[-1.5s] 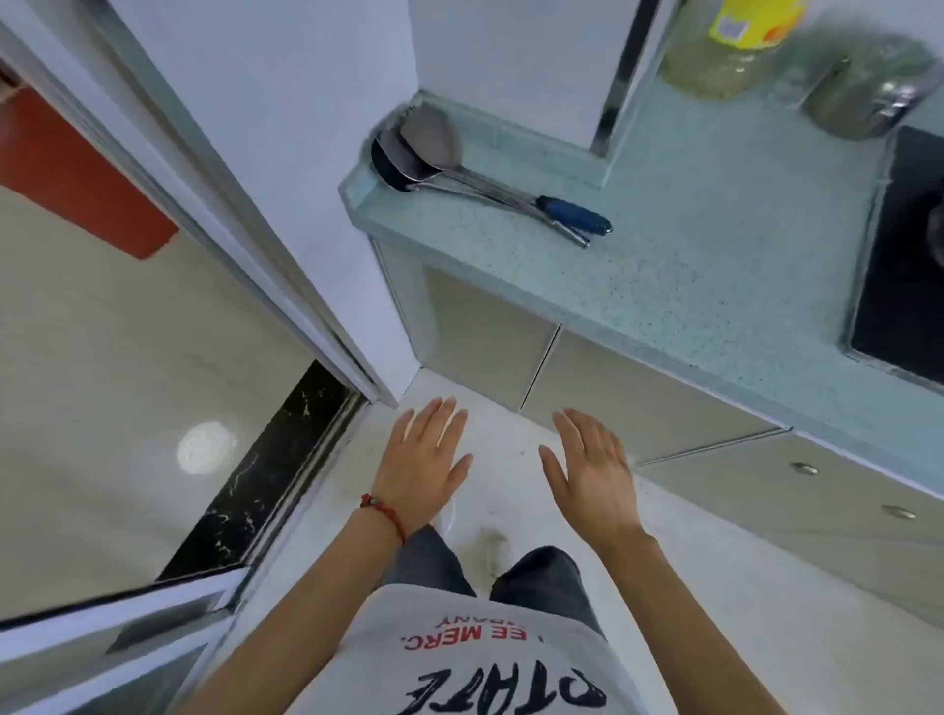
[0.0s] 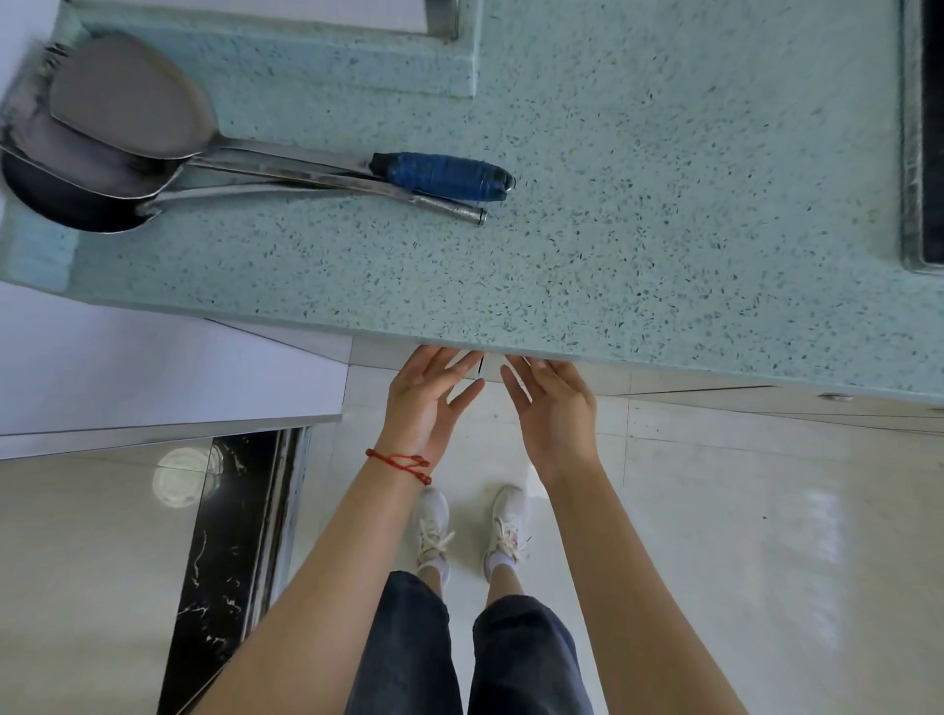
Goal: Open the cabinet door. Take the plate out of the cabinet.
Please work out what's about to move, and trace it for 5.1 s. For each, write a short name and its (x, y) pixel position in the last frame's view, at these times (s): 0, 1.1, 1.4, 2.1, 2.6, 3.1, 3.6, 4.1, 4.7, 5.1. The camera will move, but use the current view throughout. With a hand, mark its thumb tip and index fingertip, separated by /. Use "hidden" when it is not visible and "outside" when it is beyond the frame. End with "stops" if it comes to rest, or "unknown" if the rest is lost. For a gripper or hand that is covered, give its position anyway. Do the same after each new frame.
narrow cabinet door: (406, 354) (327, 389) (330, 387) (307, 401) (284, 429) (266, 443) (258, 458) (209, 461) stops
wide cabinet door: (605, 377) (652, 416) (652, 421) (648, 461) (662, 488) (667, 520) (679, 533) (752, 538) stops
left hand: (470, 365)/(464, 332) (445, 437)/(430, 457) (444, 436)/(427, 456) (419, 488)/(398, 492) (370, 554)/(353, 554) (308, 610)/(302, 600) (236, 643)/(238, 634) (209, 695)/(222, 710) outside/(325, 685) (393, 678)/(382, 615)
right hand: (525, 366)/(529, 347) (506, 429)/(515, 456) (508, 441)/(522, 465) (538, 527)/(552, 544) (576, 595)/(587, 602) (634, 676)/outside outside outside outside (536, 709)/(565, 647)

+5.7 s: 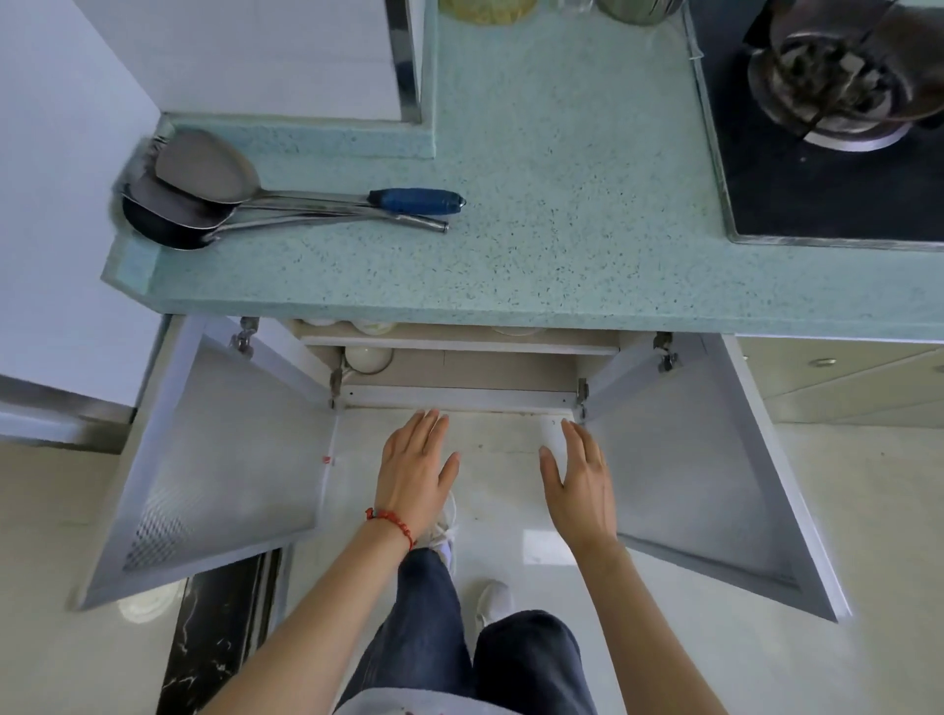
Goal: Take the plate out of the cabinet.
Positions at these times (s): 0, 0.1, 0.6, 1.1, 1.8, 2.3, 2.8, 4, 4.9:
white plate with green leaf pattern: (516, 330) (516, 330) (516, 330) (516, 330) (516, 330) (512, 324) (515, 331) (520, 368) (519, 356)
left hand: (453, 450)/(441, 415) (452, 432)/(443, 399) (464, 398)/(454, 373) (482, 361)/(471, 341) (476, 329)/(465, 314) (479, 315)/(474, 310) (483, 322)/(479, 317) (483, 357)/(478, 351) (484, 359)/(479, 348)
right hand: (545, 448)/(563, 421) (539, 430)/(557, 404) (544, 393)/(559, 373) (544, 363)/(554, 346) (550, 330)/(556, 320) (548, 317)/(554, 311) (548, 325)/(548, 325) (551, 359)/(560, 346) (547, 357)/(553, 346)

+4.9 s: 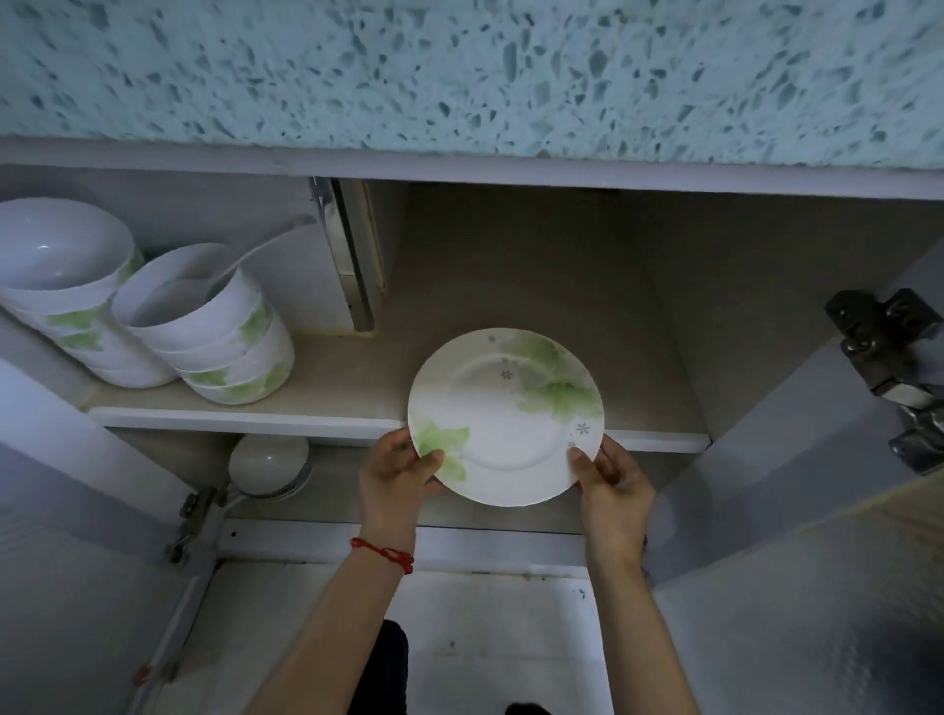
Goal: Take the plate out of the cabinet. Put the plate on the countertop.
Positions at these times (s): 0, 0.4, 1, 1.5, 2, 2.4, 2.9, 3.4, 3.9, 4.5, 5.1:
white plate with green leaf pattern: (506, 417) (512, 458) (620, 615) hidden hidden hidden hidden hidden hidden hidden hidden
left hand: (441, 455)/(429, 430) (429, 510)/(416, 477) outside/(355, 669) unknown
right hand: (573, 452)/(584, 426) (594, 512)/(601, 479) outside/(856, 695) unknown

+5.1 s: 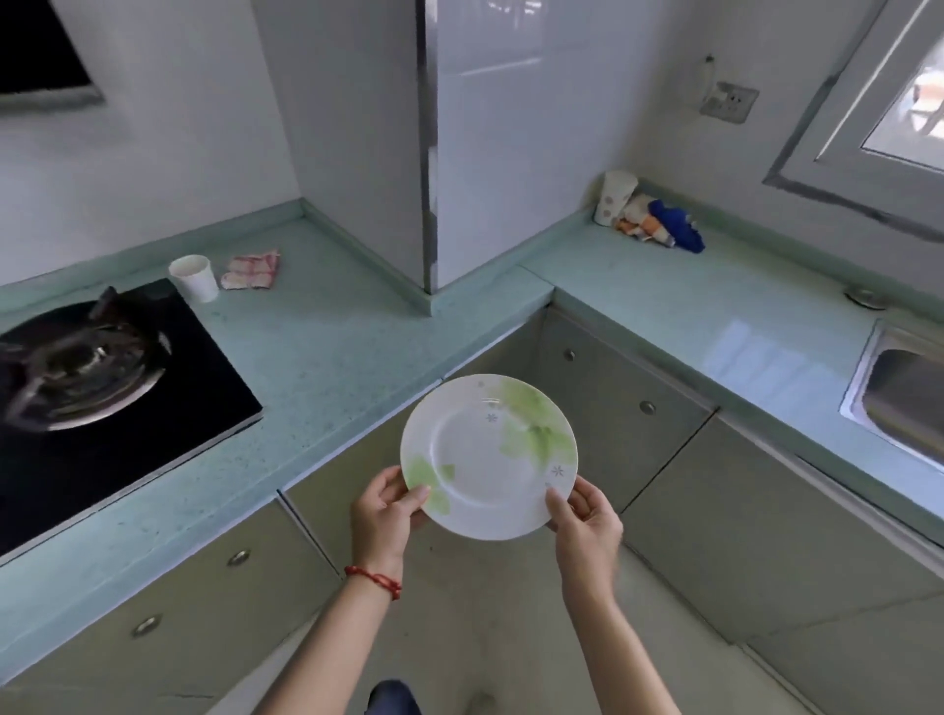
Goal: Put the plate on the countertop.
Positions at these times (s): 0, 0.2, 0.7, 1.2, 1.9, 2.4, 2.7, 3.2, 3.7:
white plate with green leaf pattern: (488, 457) (454, 428) (378, 354) (338, 322) (321, 316) (316, 318) (314, 317) stops
left hand: (425, 492)/(421, 469) (397, 469)/(385, 446) (335, 392)/(323, 375) (305, 356)/(292, 344) (298, 349)/(284, 343) (294, 351)/(277, 344) (292, 348)/(277, 342) (287, 343)/(272, 343) (285, 340)/(269, 340)
right hand: (550, 490)/(558, 473) (512, 449)/(517, 433) (432, 363)/(432, 350) (386, 325)/(387, 314) (363, 317)/(361, 308) (355, 315)/(356, 309) (353, 312)/(354, 307) stops

